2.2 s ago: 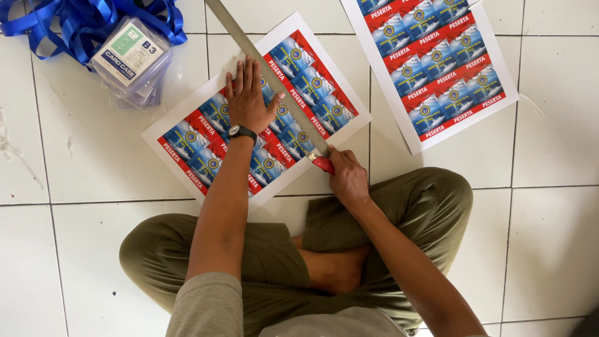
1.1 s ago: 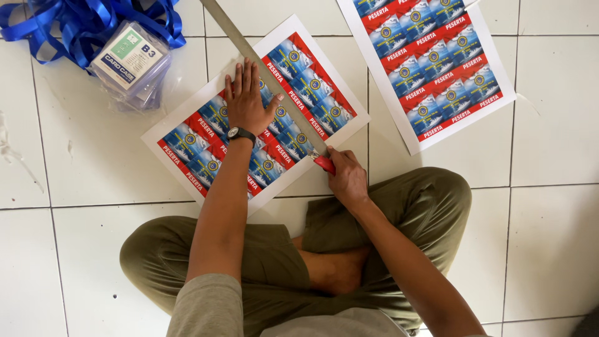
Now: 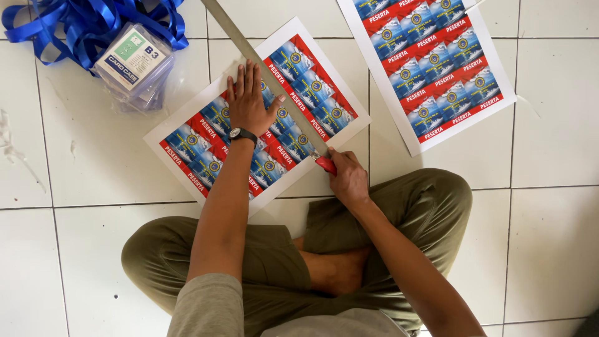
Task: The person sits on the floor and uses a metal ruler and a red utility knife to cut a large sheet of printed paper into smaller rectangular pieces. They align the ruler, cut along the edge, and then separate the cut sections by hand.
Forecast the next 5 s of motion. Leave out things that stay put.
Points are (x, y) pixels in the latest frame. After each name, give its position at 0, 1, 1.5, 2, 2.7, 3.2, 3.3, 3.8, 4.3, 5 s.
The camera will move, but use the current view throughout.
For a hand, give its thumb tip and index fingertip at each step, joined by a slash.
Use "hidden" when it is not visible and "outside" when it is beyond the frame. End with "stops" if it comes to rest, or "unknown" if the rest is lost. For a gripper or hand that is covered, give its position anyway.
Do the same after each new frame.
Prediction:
metal ruler: (267, 78) (266, 77) (267, 74) (275, 85) (275, 90) stops
red utility knife: (326, 164) (326, 164) (329, 159) (293, 78) (271, 67) (266, 66) (265, 65) (284, 91) (285, 92) (303, 113)
left hand: (284, 94)/(257, 64) (295, 108)/(257, 62) (293, 112)/(258, 60) (290, 112)/(256, 62) (289, 113)/(253, 63) (286, 113)/(253, 62) (287, 114)/(253, 63) (288, 114)/(254, 64) (282, 111)/(268, 83) (296, 118)/(282, 103)
right hand: (336, 173)/(331, 148) (335, 169)/(331, 148) (333, 166)/(331, 147) (287, 87)/(294, 75) (270, 75)/(272, 65) (268, 78)/(270, 64) (269, 78)/(270, 63) (285, 106)/(288, 93) (287, 105)/(290, 93) (308, 126)/(309, 114)

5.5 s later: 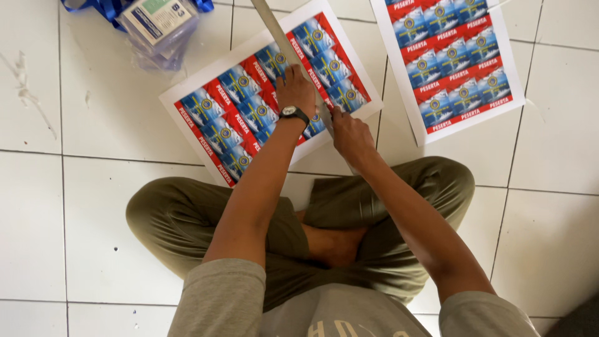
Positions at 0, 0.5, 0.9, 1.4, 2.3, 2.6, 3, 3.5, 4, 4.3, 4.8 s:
metal ruler: (299, 69) (302, 73) (305, 68) (297, 64) (272, 59) (266, 59) (274, 61) (277, 53) (287, 54) stops
red utility knife: (333, 112) (343, 130) (346, 132) (343, 133) (323, 133) (310, 139) (313, 145) (319, 140) stops
printed sheet of red and blue cards: (271, 96) (271, 96) (271, 96) (271, 96) (270, 101) (278, 94) (300, 86) (303, 82) (305, 77) stops
left hand: (314, 103)/(302, 81) (319, 108)/(302, 89) (320, 106)/(304, 89) (311, 116)/(292, 70) (244, 153)/(221, 100) (252, 143)/(231, 95) (270, 131)/(255, 83) (284, 116)/(262, 76) (293, 62)/(277, 33) stops
right hand: (337, 126)/(339, 111) (349, 143)/(350, 128) (351, 147)/(353, 132) (344, 153)/(353, 144) (328, 158)/(333, 145) (312, 155)/(320, 142) (313, 155)/(320, 147) (323, 155)/(328, 145) (333, 156)/(332, 149) stops

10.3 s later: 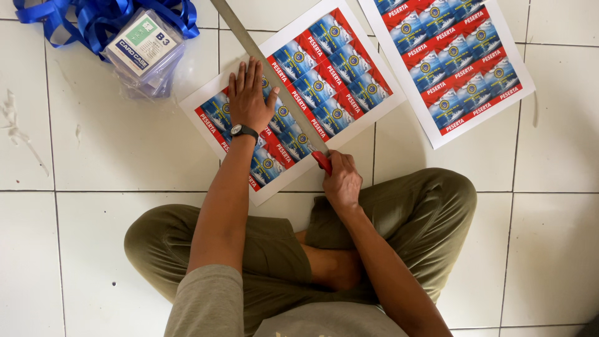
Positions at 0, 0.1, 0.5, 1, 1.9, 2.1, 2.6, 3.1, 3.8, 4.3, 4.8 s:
metal ruler: (270, 75) (269, 75) (269, 75) (270, 75) (268, 74) (271, 78) (280, 90) (281, 89) (275, 85) stops
red utility knife: (322, 161) (322, 161) (322, 161) (321, 160) (324, 156) (328, 137) (280, 66) (275, 64) (272, 68) (285, 88) (287, 91)
left hand: (276, 87)/(261, 61) (276, 86)/(261, 60) (276, 87)/(261, 61) (276, 87)/(260, 61) (292, 115)/(261, 63) (294, 114)/(260, 64) (294, 113)/(261, 63) (285, 104)/(262, 64) (281, 102)/(262, 64) (287, 111)/(262, 68) (278, 100)/(271, 82)
right hand: (334, 171)/(329, 156) (334, 172)/(330, 157) (334, 172)/(330, 157) (335, 172)/(330, 158) (328, 166)/(330, 156) (318, 137)/(327, 134) (277, 75)/(278, 58) (275, 74)/(274, 56) (276, 80)/(274, 64) (290, 106)/(288, 89) (292, 107)/(290, 89)

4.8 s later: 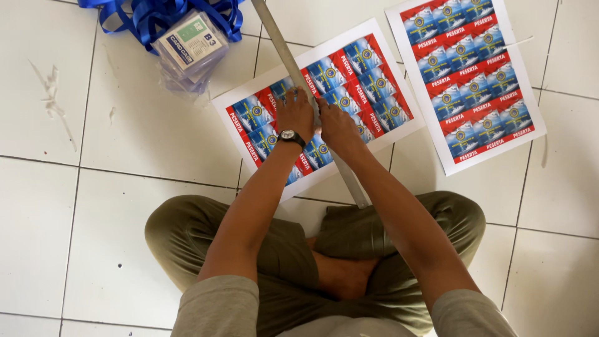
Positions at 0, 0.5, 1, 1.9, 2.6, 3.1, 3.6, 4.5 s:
metal ruler: (307, 95) (310, 100) (311, 103) (317, 109) (313, 105) (302, 104) (265, 103) (266, 101)
red utility knife: (319, 103) (330, 120) (335, 131) (351, 166) (349, 167) (323, 179) (289, 178) (289, 182)
left hand: (309, 110)/(305, 93) (319, 125)/(313, 114) (321, 132)/(314, 121) (326, 137)/(312, 122) (317, 138)/(306, 106) (268, 158)/(252, 116) (266, 153)/(252, 116) (275, 122)/(260, 92)
right hand: (321, 119)/(322, 102) (333, 137)/(333, 121) (340, 149)/(338, 132) (365, 187)/(355, 162) (348, 188)/(357, 180) (328, 190)/(334, 183) (293, 188)/(298, 183) (301, 190)/(299, 184)

